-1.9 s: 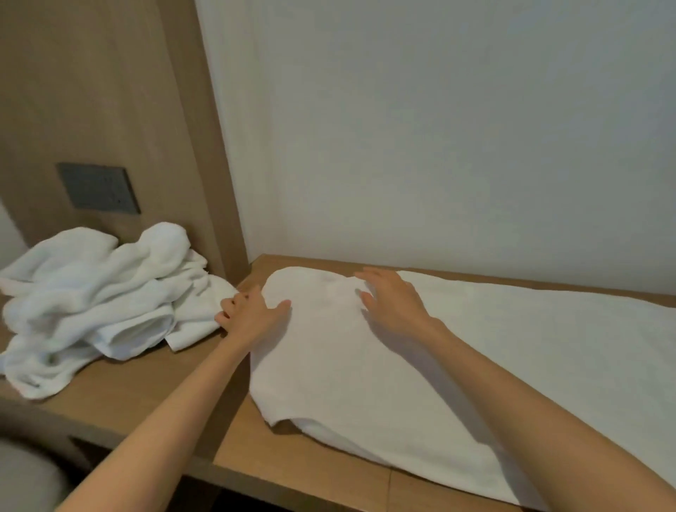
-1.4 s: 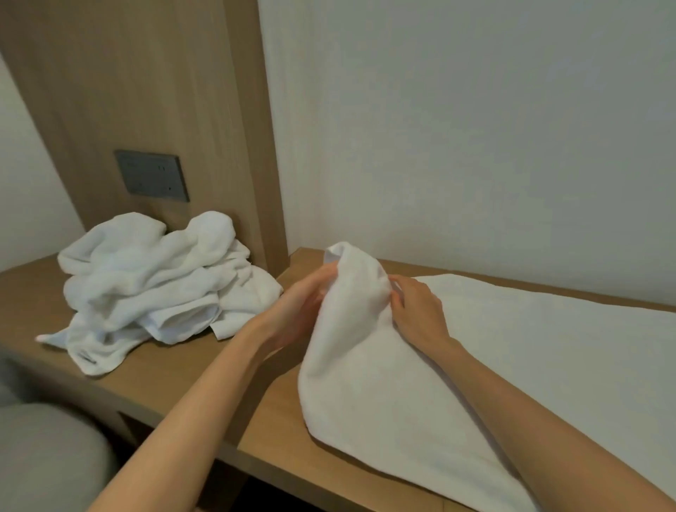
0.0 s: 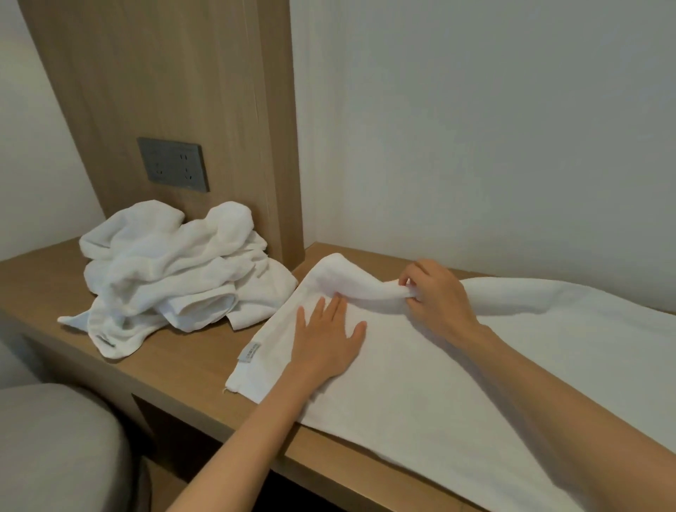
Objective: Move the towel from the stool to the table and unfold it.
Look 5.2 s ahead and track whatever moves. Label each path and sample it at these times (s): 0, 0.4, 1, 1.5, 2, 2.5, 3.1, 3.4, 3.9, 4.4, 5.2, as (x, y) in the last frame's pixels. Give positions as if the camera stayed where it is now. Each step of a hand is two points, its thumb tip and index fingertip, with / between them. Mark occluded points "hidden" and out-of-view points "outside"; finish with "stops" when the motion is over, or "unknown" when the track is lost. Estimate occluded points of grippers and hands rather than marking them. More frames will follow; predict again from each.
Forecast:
white towel: (518, 391) (536, 414) (518, 410) (528, 397) (503, 336) (527, 380) stops
left hand: (359, 319)/(341, 292) (355, 318)/(340, 293) (352, 319)/(339, 296) (355, 313)/(340, 307) (372, 284)/(366, 260) (363, 270)/(356, 254) (403, 278)/(394, 259) (440, 291)/(426, 272) (454, 288)/(441, 271) (604, 330)/(580, 303) (641, 370)/(609, 330)
right hand: (415, 298)/(406, 286) (404, 312)/(406, 301) (387, 310)/(378, 303) (403, 243)/(402, 244) (389, 262)/(386, 246) (384, 269)/(384, 255) (431, 280)/(432, 265) (474, 295)/(474, 280) (597, 315)/(595, 298) outside outside

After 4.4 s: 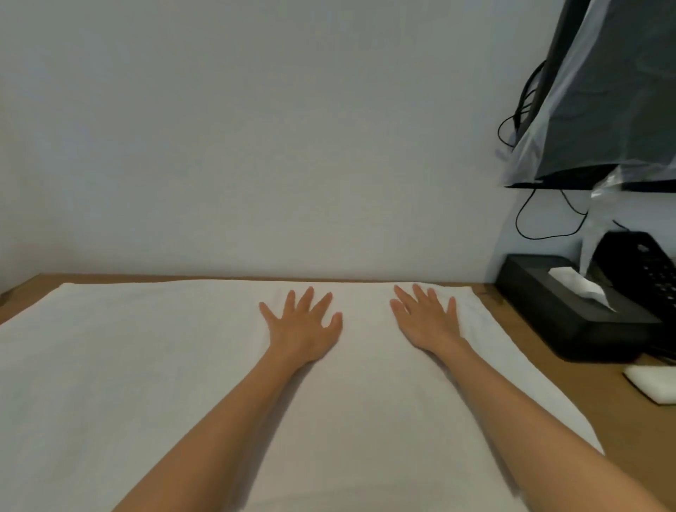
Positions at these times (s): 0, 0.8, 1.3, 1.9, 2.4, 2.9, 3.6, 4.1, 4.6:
white towel: (264, 391) (264, 391) (264, 391) (264, 391) (264, 391) (264, 391) (264, 391) (248, 399) (240, 417)
left hand: (337, 313)/(327, 290) (343, 349)/(328, 316) (362, 399)/(348, 357) (385, 425)/(365, 376) (374, 428)/(361, 381) (217, 423)/(208, 367) outside outside outside
right hand: (395, 300)/(397, 285) (377, 341)/(377, 313) (460, 407)/(457, 365) (530, 428)/(538, 374) (549, 447)/(557, 397) (298, 432)/(302, 384) (220, 458)/(230, 403) stops

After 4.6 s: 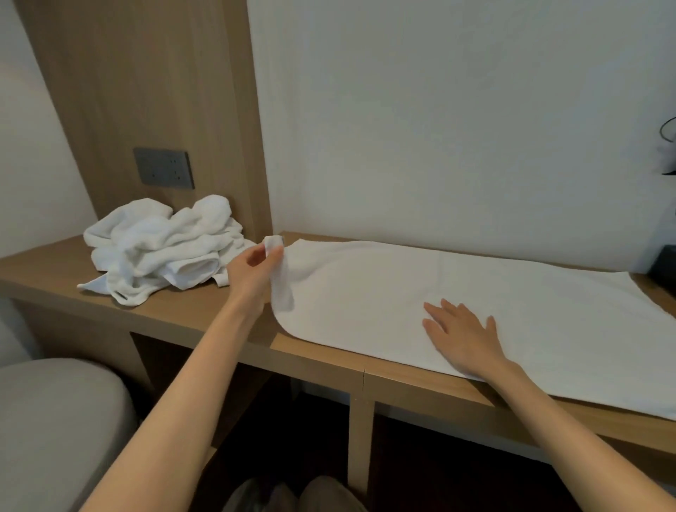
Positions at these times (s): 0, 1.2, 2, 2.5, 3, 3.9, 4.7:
white towel: (433, 306) (493, 318) (456, 310) (441, 308) (441, 307) (447, 217) (398, 206)
left hand: (283, 248)/(281, 249) (518, 334)/(513, 336) (456, 210)/(466, 219) (455, 204)/(466, 207) (454, 206)/(466, 206) (303, 224)/(314, 221) (212, 33)/(220, 83)
right hand: (427, 317)/(426, 300) outside (532, 229)/(520, 223) (453, 220)/(471, 210) (452, 210)/(467, 207) (557, 76)/(564, 76) outside

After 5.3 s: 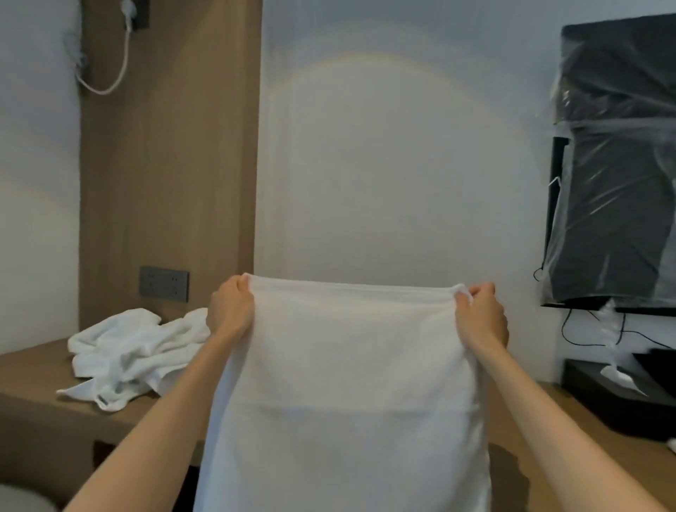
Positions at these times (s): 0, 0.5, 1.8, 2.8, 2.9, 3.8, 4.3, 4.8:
white towel: (349, 406) (372, 449) (381, 444) (375, 434) (375, 434) (379, 419) (381, 413) (381, 413)
left hand: (239, 274)/(245, 283) (277, 331)/(277, 341) (319, 359)/(317, 364) (368, 383)/(367, 372) (367, 382)/(364, 371) (356, 363)/(340, 350) (364, 367)/(357, 356) (336, 385)/(328, 372)
right hand: (465, 289)/(469, 296) (463, 343)/(469, 351) (447, 375)/(449, 378) (375, 385)/(375, 373) (379, 385)/(381, 374) (412, 372)/(423, 365) (392, 372)/(392, 366) (405, 392)/(412, 381)

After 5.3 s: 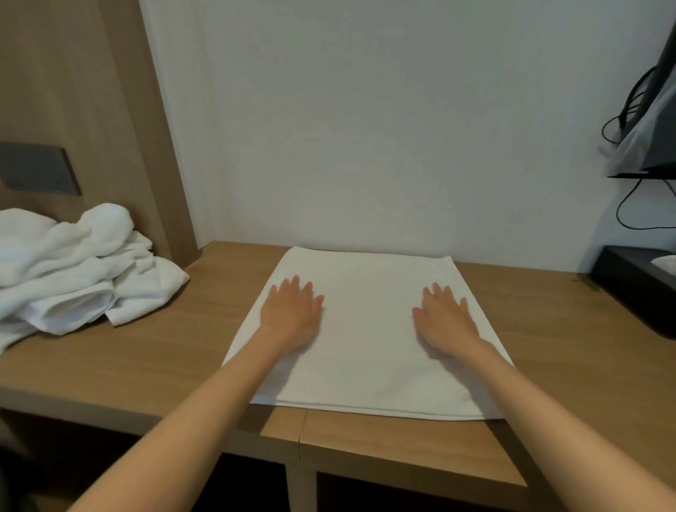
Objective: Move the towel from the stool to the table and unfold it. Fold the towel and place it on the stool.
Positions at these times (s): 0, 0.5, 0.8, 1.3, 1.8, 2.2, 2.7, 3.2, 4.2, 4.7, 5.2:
white towel: (368, 327) (368, 327) (368, 327) (368, 327) (368, 327) (380, 345) (375, 341) (372, 323) (373, 328) (371, 327) (369, 277)
left hand: (317, 294)/(308, 279) (337, 332)/(326, 307) (294, 334)/(284, 310) (307, 371)/(313, 341) (280, 473)/(295, 387) (219, 443)/(260, 412) (191, 395)/(195, 403) (244, 274)/(237, 300) (284, 272)/(277, 280) (282, 272)/(276, 275) (257, 206)/(251, 212)
right hand: (418, 305)/(427, 286) (397, 337)/(411, 311) (440, 344)/(458, 319) (412, 381)/(401, 348) (424, 488)/(421, 386) (489, 496)/(466, 423) (567, 424)/(559, 414) (526, 290)/(527, 291) (461, 289)/(463, 288) (462, 292)/(471, 304) (480, 219)/(493, 216)

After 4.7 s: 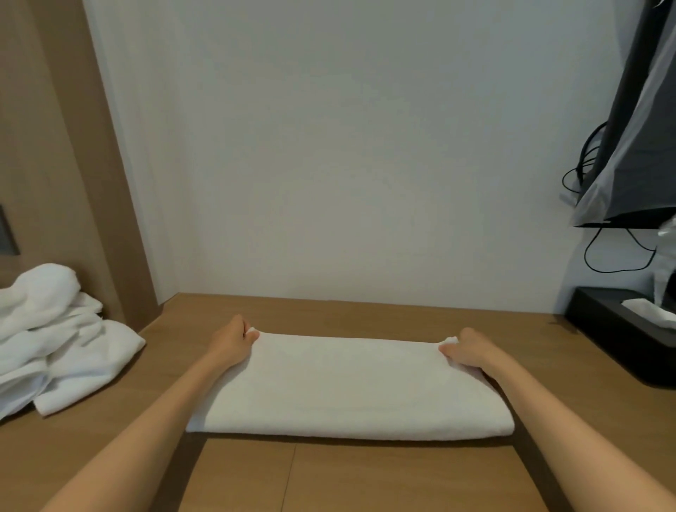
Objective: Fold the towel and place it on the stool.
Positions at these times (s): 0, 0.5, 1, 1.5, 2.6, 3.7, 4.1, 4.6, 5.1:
white towel: (352, 385) (347, 334) (339, 417) (336, 416) (337, 419) (337, 419) (337, 419) (338, 416) (324, 395)
left hand: (253, 330)/(245, 335) (222, 266)/(215, 272) (201, 336)/(194, 360) (208, 360)/(199, 356) (244, 412)/(217, 379) (241, 391)/(215, 363) outside/(279, 433) (176, 500)/(226, 461) (83, 380)/(92, 385)
right hand: (446, 345)/(456, 359) (458, 273)/(471, 268) (456, 341)/(462, 341) (444, 351)/(454, 347) (396, 403)/(409, 366) (386, 379)/(392, 352) (394, 509)/(372, 434) (477, 477)/(434, 430) (528, 389)/(520, 384)

